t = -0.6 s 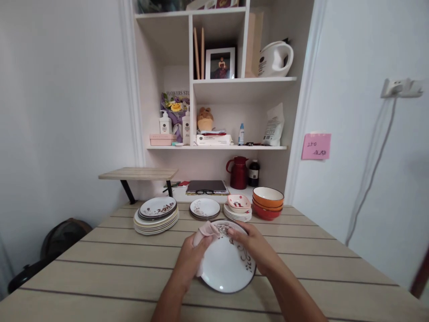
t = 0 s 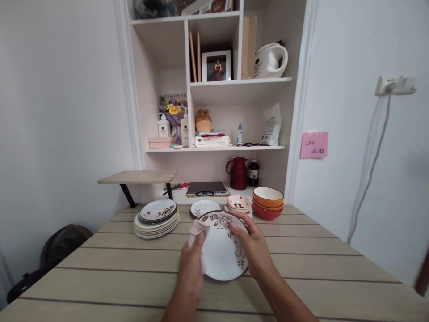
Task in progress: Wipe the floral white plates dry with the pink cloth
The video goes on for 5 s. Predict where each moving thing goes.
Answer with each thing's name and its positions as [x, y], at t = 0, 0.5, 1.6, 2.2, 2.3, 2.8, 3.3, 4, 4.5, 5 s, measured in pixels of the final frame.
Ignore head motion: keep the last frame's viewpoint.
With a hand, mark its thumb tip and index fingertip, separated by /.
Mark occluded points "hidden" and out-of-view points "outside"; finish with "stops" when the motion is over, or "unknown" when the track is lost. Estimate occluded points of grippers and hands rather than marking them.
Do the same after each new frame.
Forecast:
white floral plate with dark rim: [222, 246] [219, 238] [222, 249] [220, 254] [219, 253] [220, 244] [218, 238] [231, 261] [225, 260] [222, 241]
pink cloth: [196, 234] [195, 236] [199, 236] [197, 235] [196, 233] [193, 235] [194, 234] [218, 245] [210, 241] [199, 236]
left hand: [205, 231]/[207, 227] [202, 231]/[203, 223] [207, 237]/[206, 236] [207, 237]/[206, 234] [205, 235]/[204, 233] [203, 232]/[203, 227] [204, 232]/[204, 223] [220, 248]/[221, 245] [217, 246]/[214, 240] [208, 232]/[209, 225]
right hand: [233, 223]/[230, 213] [236, 222]/[237, 210] [232, 238]/[223, 228] [226, 235]/[224, 233] [226, 232]/[222, 229] [230, 227]/[227, 218] [233, 224]/[238, 211] [231, 241]/[228, 235] [227, 241]/[221, 229] [234, 222]/[236, 211]

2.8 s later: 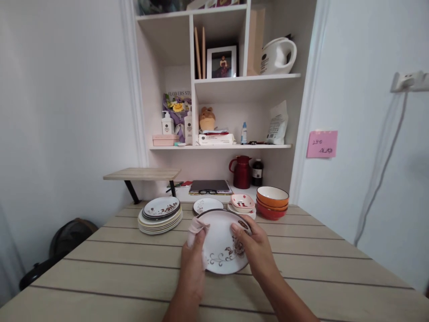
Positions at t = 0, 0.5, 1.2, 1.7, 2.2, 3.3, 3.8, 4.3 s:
white floral plate with dark rim: [223, 241] [221, 235] [234, 258] [228, 258] [225, 239] [227, 253] [225, 240] [219, 237]
pink cloth: [196, 232] [197, 231] [221, 243] [213, 238] [201, 233] [209, 233] [202, 230] [195, 232]
left hand: [206, 229]/[206, 224] [207, 229]/[207, 221] [223, 245]/[223, 243] [220, 243]/[217, 237] [211, 230]/[212, 223] [215, 237]/[215, 240] [209, 231]/[212, 226] [204, 230]/[205, 227]
right hand: [234, 225]/[231, 216] [236, 223]/[241, 209] [234, 239]/[231, 233] [230, 239]/[224, 227] [238, 220]/[239, 210] [232, 228]/[231, 225] [238, 220]/[241, 214] [232, 223]/[234, 214]

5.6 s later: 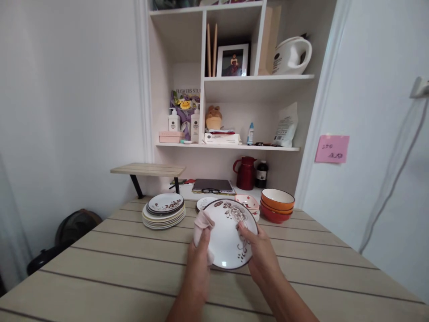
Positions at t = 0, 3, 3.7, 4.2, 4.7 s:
white floral plate with dark rim: [227, 234] [221, 246] [223, 249] stops
pink cloth: [202, 227] [225, 245] [228, 249] [230, 247] [223, 236]
left hand: [211, 227]/[211, 222] [231, 263]/[236, 254] [228, 256]/[232, 249] [231, 270]/[237, 250] [215, 247]/[218, 236]
right hand: [238, 221]/[239, 211] [229, 242]/[227, 237] [233, 247]/[230, 239] [234, 243]/[231, 236] [235, 240]/[234, 238]

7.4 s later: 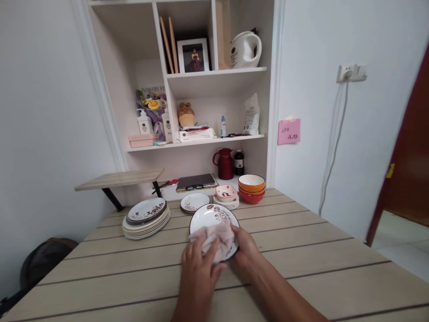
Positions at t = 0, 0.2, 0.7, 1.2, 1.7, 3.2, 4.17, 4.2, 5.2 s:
white floral plate with dark rim: [214, 233] [216, 231] [210, 239] [204, 248] [201, 256] [205, 247] [215, 232] [216, 231] [213, 232]
pink cloth: [216, 239] [223, 247] [218, 253] [205, 234] [192, 229] [217, 243] [215, 216] [216, 215] [207, 216]
left hand: [217, 261]/[219, 241] [222, 269]/[227, 254] [215, 262]/[221, 259] [204, 254]/[207, 245] [196, 246]/[197, 235] [213, 261]/[223, 250] [211, 235]/[220, 224] [211, 235]/[220, 223] [208, 232]/[212, 224]

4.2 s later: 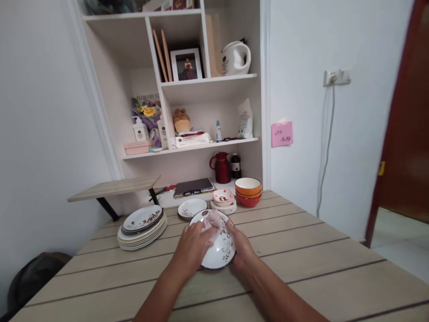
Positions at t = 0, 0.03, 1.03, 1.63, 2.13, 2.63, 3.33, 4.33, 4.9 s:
white floral plate with dark rim: [213, 239] [214, 238] [211, 240] [205, 244] [206, 245] [209, 239] stops
pink cloth: [212, 223] [213, 222] [204, 223] [199, 223] [215, 230] [210, 233] [200, 231] [217, 243] [210, 242]
left hand: [208, 243]/[217, 230] [209, 242]/[218, 230] [205, 240]/[209, 231] [201, 238]/[203, 228] [211, 248]/[217, 237] [210, 251]/[214, 241] [200, 249]/[204, 238] [213, 263]/[218, 252] [210, 264]/[213, 247]

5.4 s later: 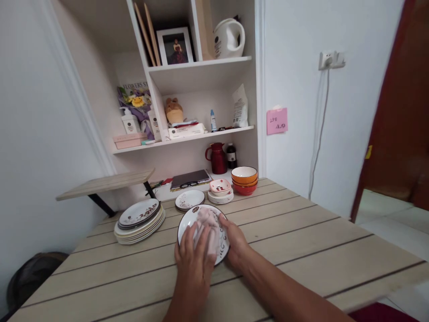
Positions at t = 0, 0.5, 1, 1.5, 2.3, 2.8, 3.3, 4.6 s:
white floral plate with dark rim: [204, 236] [207, 231] [199, 252] [198, 248] [198, 250] [199, 245] [206, 235] [200, 246]
pink cloth: [208, 227] [212, 230] [188, 221] [209, 232] [195, 227] [213, 233] stops
left hand: [207, 252]/[207, 230] [208, 252]/[213, 240] [194, 240]/[196, 229] [213, 255]/[222, 244] [197, 245]/[202, 232] [215, 263]/[227, 249] [208, 261]/[219, 244] [206, 254]/[212, 236]
right hand: [217, 215]/[208, 218] [220, 209]/[212, 212] [207, 220]/[201, 223] [208, 220]/[205, 225] [209, 221]/[202, 224] [213, 217]/[209, 225] [220, 213]/[211, 219] [211, 218]/[205, 223]

